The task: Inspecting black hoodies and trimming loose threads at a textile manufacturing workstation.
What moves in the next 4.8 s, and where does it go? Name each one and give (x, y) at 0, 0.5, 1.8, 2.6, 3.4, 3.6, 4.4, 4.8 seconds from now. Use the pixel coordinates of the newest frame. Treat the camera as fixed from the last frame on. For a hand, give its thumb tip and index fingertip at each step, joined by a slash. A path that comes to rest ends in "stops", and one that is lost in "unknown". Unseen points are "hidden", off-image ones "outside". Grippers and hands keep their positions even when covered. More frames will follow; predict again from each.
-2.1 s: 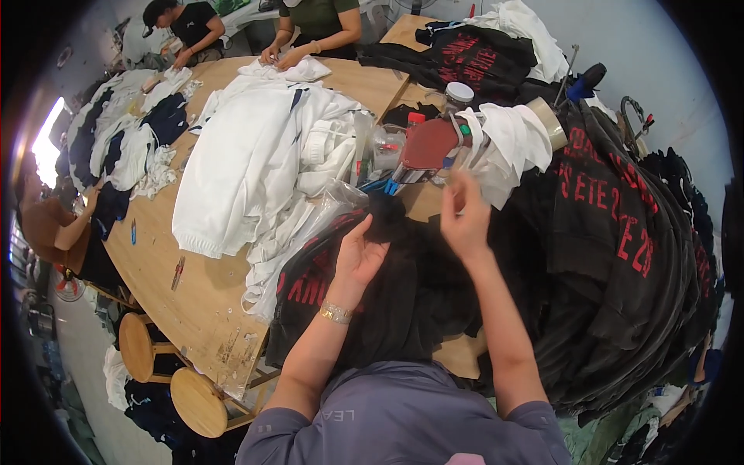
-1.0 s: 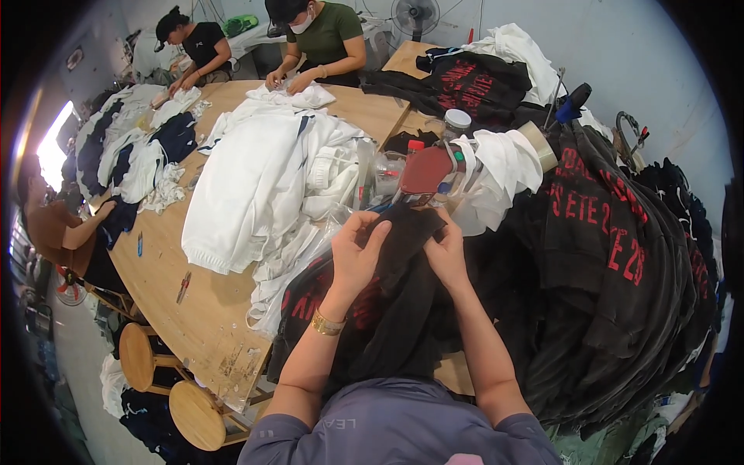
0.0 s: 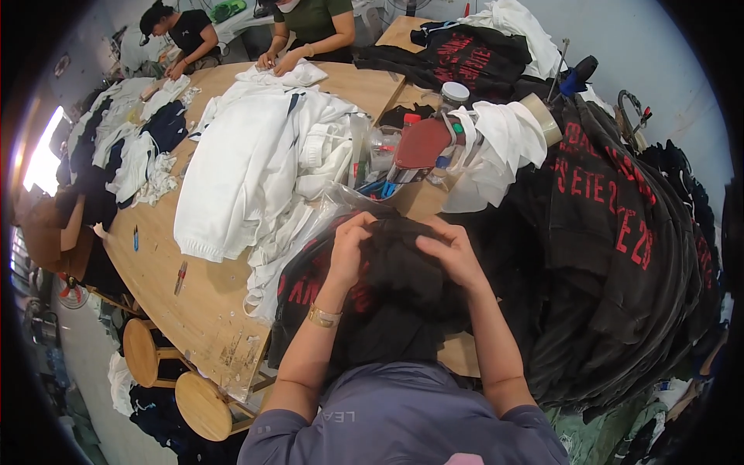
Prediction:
black hoodie with red lettering: (386, 296) (394, 302) (393, 296) (389, 286) (401, 303) (406, 306) (401, 304) (400, 299)
left hand: (371, 231)/(382, 220) (372, 231)/(398, 224) (407, 225)/(393, 205) (394, 186)/(356, 184) (391, 239)/(383, 230) (396, 250)/(402, 221) (398, 251)/(413, 232) (374, 218)/(402, 217)
right hand: (414, 244)/(410, 231) (442, 228)/(429, 235) (437, 216)/(452, 192) (432, 187)/(421, 191) (432, 232)/(438, 218) (429, 235)/(429, 225) (450, 211)/(447, 210) (435, 197)/(420, 198)

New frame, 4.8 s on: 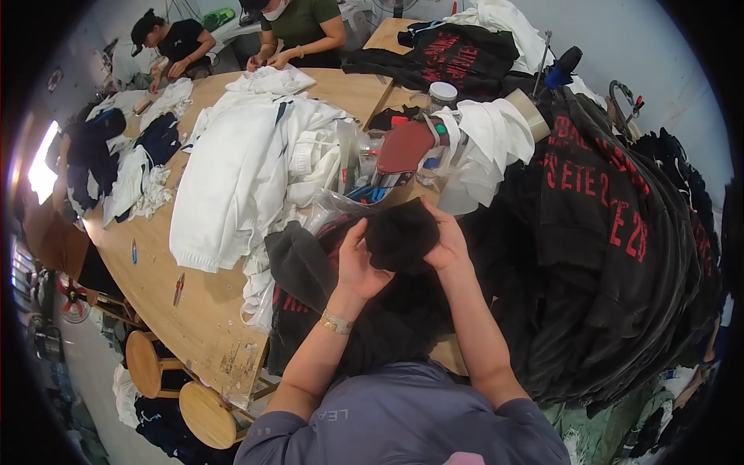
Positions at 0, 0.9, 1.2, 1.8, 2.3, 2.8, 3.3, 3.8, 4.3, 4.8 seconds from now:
black hoodie with red lettering: (393, 302) (395, 290) (397, 284) (401, 279) (380, 282) (374, 299) (370, 312) (380, 292) (387, 292) (388, 281)
left hand: (364, 222)/(391, 220) (389, 232)/(381, 211) (391, 314)/(385, 286) (347, 266)/(336, 257) (367, 306)/(354, 306) (350, 249)/(356, 228) (367, 282)/(381, 256) (249, 262)/(251, 270) (310, 326)/(292, 317) (324, 268)/(339, 263)
right hand: (424, 198)/(409, 201) (445, 201)/(450, 195) (459, 251)/(467, 245) (536, 213)/(526, 209) (405, 238)/(403, 264) (406, 251)/(392, 244) (396, 282)/(390, 267) (475, 218)/(484, 212) (509, 221)/(516, 215) (333, 339)/(344, 310)

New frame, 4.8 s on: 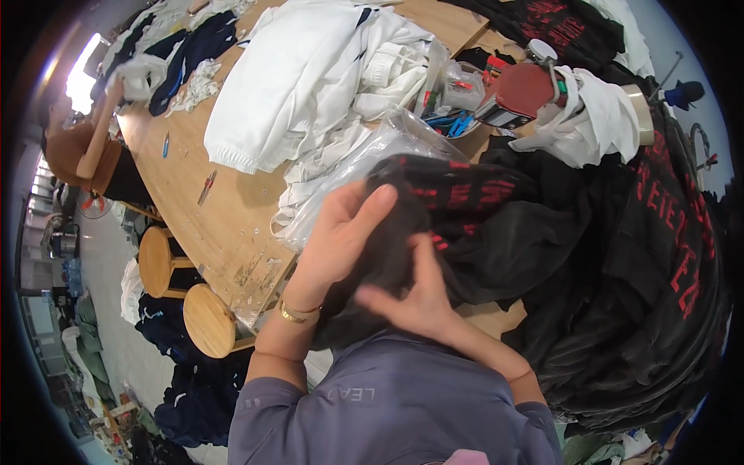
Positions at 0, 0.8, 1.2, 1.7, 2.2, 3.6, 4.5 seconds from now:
black hoodie with red lettering: (459, 232) (452, 232) (449, 239) (452, 231) (450, 225) (448, 232) (443, 236)
left hand: (390, 196)/(406, 194) (425, 130)/(445, 151) (454, 143)/(444, 137) (436, 149)/(442, 134) (443, 133)/(435, 119) (444, 156)/(456, 157) (440, 161)/(441, 162)
right hand: (373, 280)/(394, 249) (505, 181)/(500, 161) (477, 182)/(474, 161) (486, 161)/(477, 146) (497, 142)/(486, 137) (486, 173)/(487, 157) (480, 179)/(477, 165)

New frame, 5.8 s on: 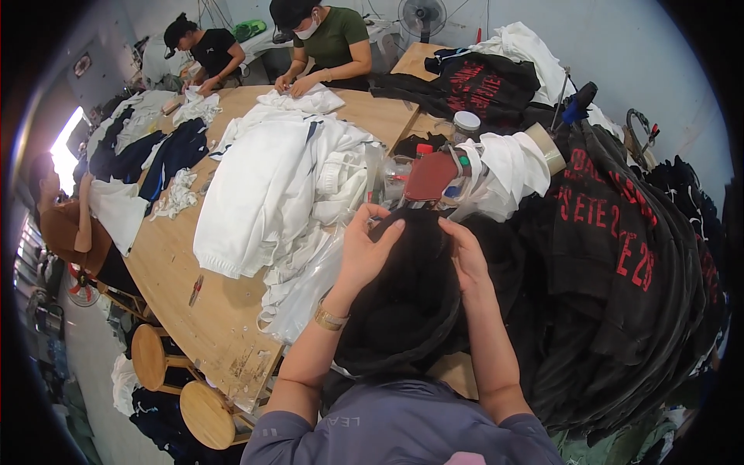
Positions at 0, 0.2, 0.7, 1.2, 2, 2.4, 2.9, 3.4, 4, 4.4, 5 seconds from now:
black hoodie with red lettering: (407, 296) (408, 298) (405, 310) (392, 305) (374, 310) (399, 282) (410, 282) (403, 289) (413, 280) (431, 278) (413, 279)
left hand: (400, 223)/(389, 218) (406, 224)/(393, 218) (396, 249)/(384, 233) (344, 266)/(345, 253) (256, 295)/(271, 294) (196, 211)/(211, 193) (367, 284)/(348, 258) (325, 267)/(326, 247) (338, 285)/(336, 287) (369, 309)/(338, 275) (332, 284)/(357, 277)
right hand: (442, 220)/(425, 218) (449, 221)/(433, 216) (424, 259)/(423, 233) (425, 268)/(428, 260) (406, 351)/(404, 311) (437, 266)/(426, 266) (452, 265)/(455, 254) (387, 303)/(382, 271) (462, 293)/(469, 286) (377, 321)/(366, 296) (446, 361)/(455, 296)

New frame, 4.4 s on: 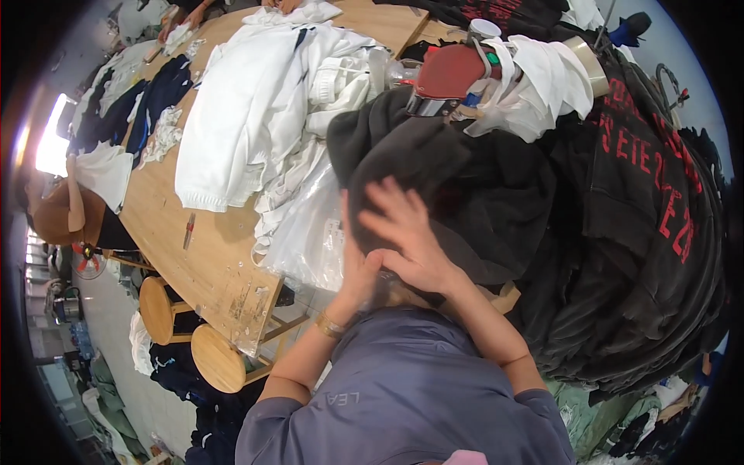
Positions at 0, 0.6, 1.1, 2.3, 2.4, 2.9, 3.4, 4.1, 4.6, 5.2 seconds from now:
black hoodie with red lettering: (448, 198) (427, 197) (392, 195) (372, 231) (337, 241) (198, 228) hidden outside stops
black hoodie with red lettering: (665, 235) (665, 235) (665, 235) (665, 235) (665, 235) (665, 235) (665, 235) (680, 219) hidden (383, 212)
left hand: (374, 236)/(337, 194) (331, 205)/(360, 195) (299, 222)/(332, 200) (307, 227)/(330, 222) (287, 218)/(310, 211) (224, 3)/(250, 0) outside (505, 12)/outside unknown
right hand: (383, 249)/(370, 219) (460, 293)/(474, 220) (453, 237)/(475, 207) (438, 271)/(429, 235) (417, 289)/(415, 209) (244, 320)/(193, 266) unknown

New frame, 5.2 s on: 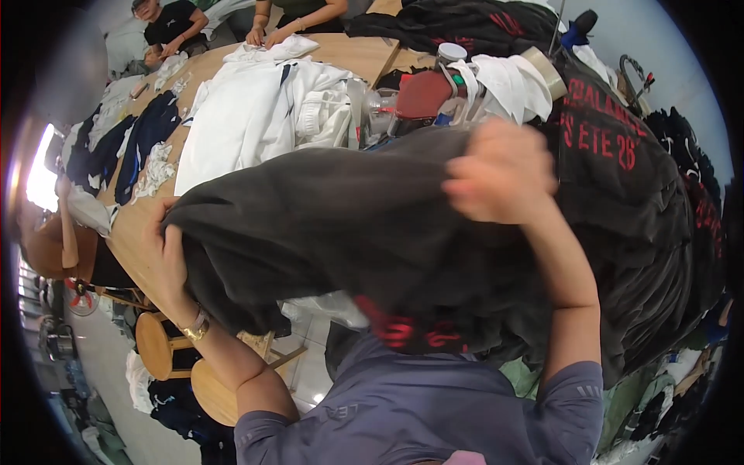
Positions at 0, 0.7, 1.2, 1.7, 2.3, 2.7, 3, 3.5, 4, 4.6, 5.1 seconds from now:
black hoodie with red lettering: (372, 232) (374, 249) (365, 225) (383, 221) (376, 219) (377, 214) (379, 217) (380, 214) (374, 219) (377, 229) (376, 229)
left hand: (179, 218)/(184, 198) (375, 265)/(372, 257) (318, 177)/(314, 170) (393, 185)/(391, 170) (386, 179)/(372, 155) (385, 155)/(354, 140) (401, 160)/(365, 142) (408, 181)/(391, 159) (383, 148)/(387, 166) (419, 196)/(415, 169) (394, 167)/(397, 157)
right hand: (443, 184)/(456, 169) (495, 247)/(501, 259) (473, 172)/(466, 168) (411, 213)/(416, 191) (425, 177)/(410, 171) (429, 159)/(413, 155) (446, 158)/(428, 152) (470, 157)/(448, 150) (451, 151)/(421, 149) (470, 176)/(455, 165) (434, 176)/(424, 171)

